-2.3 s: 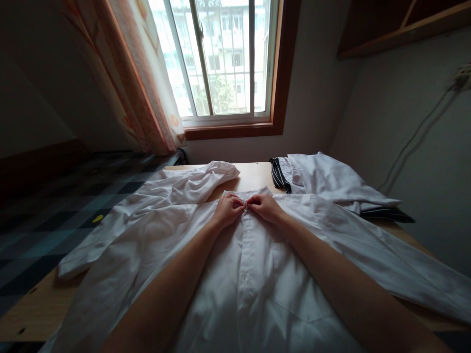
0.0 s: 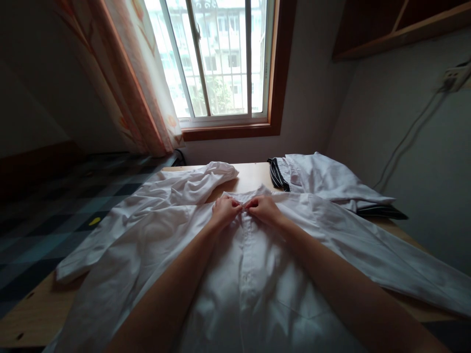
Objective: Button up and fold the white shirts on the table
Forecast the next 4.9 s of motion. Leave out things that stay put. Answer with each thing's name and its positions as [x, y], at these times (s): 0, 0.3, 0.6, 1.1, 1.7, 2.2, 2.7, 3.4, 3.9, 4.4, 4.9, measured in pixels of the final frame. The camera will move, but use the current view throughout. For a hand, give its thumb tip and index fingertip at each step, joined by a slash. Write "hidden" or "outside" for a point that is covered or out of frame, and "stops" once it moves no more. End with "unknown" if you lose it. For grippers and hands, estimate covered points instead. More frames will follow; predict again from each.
left hand: [242, 206]/[239, 212] [242, 206]/[240, 211] [242, 208]/[241, 208] [242, 207]/[241, 207] [244, 208]/[241, 208] [243, 207]/[241, 205] [243, 207]/[241, 205] [240, 205]/[243, 198] [241, 205]/[245, 205] [244, 207]/[245, 214] [246, 206]/[246, 211]
right hand: [249, 210]/[241, 210] [251, 211]/[242, 211] [249, 211]/[243, 212] [246, 204]/[245, 206] [244, 206]/[246, 208] [241, 205]/[248, 210] [243, 207]/[250, 209] [251, 214]/[246, 210] [253, 213]/[246, 209] [255, 217]/[246, 212] [255, 218]/[247, 211]

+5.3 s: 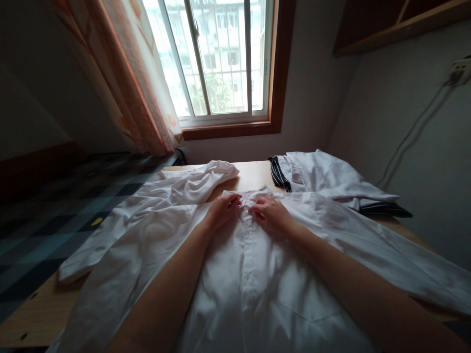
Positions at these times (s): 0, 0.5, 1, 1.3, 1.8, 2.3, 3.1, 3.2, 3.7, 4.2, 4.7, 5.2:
white long-sleeved shirt with chest pocket: [249, 269] [249, 269] [251, 270] [250, 270] [249, 268] [251, 269] [250, 271] [250, 271] [250, 271] [251, 270] [249, 269] [256, 250]
left hand: [238, 201]/[243, 199] [248, 213]/[247, 200] [245, 211]/[246, 200] [244, 207]/[245, 198] [254, 215]/[253, 202] [255, 216]/[254, 203] [236, 199]/[234, 195] [235, 201]/[231, 192] [223, 200]/[219, 195] [217, 202]/[212, 199] [215, 199]/[214, 200] [211, 172]/[211, 173]
right hand: [255, 214]/[250, 213] [251, 213]/[248, 210] [258, 201]/[254, 203] [251, 209]/[251, 212] [259, 204]/[252, 198] [255, 201]/[258, 191] [257, 198]/[262, 189] [257, 198]/[262, 189] [273, 187]/[271, 179] [295, 195]/[298, 192] [300, 189]/[298, 192] [299, 160]/[295, 158]

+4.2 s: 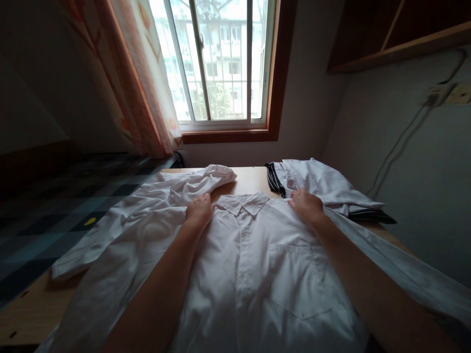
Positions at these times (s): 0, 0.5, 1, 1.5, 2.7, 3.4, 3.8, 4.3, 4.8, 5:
white long-sleeved shirt with chest pocket: [245, 273] [244, 272] [251, 253] stops
left hand: [214, 205]/[210, 202] [213, 202]/[212, 203] [210, 176]/[210, 176] [220, 195]/[218, 182] [241, 213]/[245, 208] [242, 214]/[246, 208] [243, 215]/[246, 207] [240, 206]/[244, 206] [247, 210]/[251, 207] [248, 211]/[253, 210]
right hand: [290, 200]/[292, 197] [294, 195]/[293, 198] [293, 167]/[290, 166] [281, 188]/[279, 178] [245, 217]/[250, 217] [251, 219]/[251, 216] [253, 213]/[251, 214] [248, 217]/[247, 219] stops

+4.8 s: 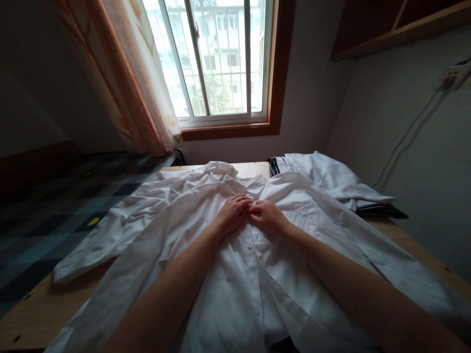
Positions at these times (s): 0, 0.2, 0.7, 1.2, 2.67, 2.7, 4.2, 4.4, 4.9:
left hand: [249, 207]/[254, 203] [250, 208]/[255, 207] [252, 210]/[250, 200] [251, 211]/[251, 201] [250, 209]/[252, 202] [250, 209]/[251, 202] [243, 214]/[246, 212] stops
right hand: [249, 215]/[247, 218] [249, 215]/[247, 218] [255, 209]/[252, 202] [267, 201]/[266, 194] [262, 210]/[257, 212] [261, 210]/[256, 211] [255, 211]/[252, 213] [255, 211]/[252, 214] [251, 212]/[249, 214]

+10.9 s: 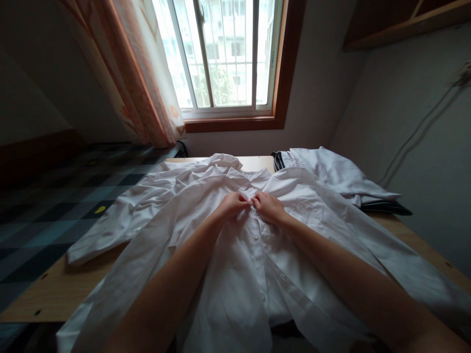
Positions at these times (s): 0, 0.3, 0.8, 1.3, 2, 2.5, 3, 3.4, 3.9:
left hand: [249, 205]/[246, 211] [249, 206]/[247, 210] [251, 203]/[246, 210] [253, 199]/[247, 208] [254, 200]/[257, 195] [255, 203]/[254, 192] [261, 207]/[255, 192] [262, 208]/[262, 198] [265, 213]/[266, 200]
right hand: [253, 199]/[254, 203] [253, 199]/[254, 202] [254, 200]/[253, 205] [261, 196]/[258, 201] [266, 199]/[263, 200] [258, 208]/[259, 196] [284, 198]/[286, 199] [311, 172]/[312, 175] [312, 175]/[316, 174]

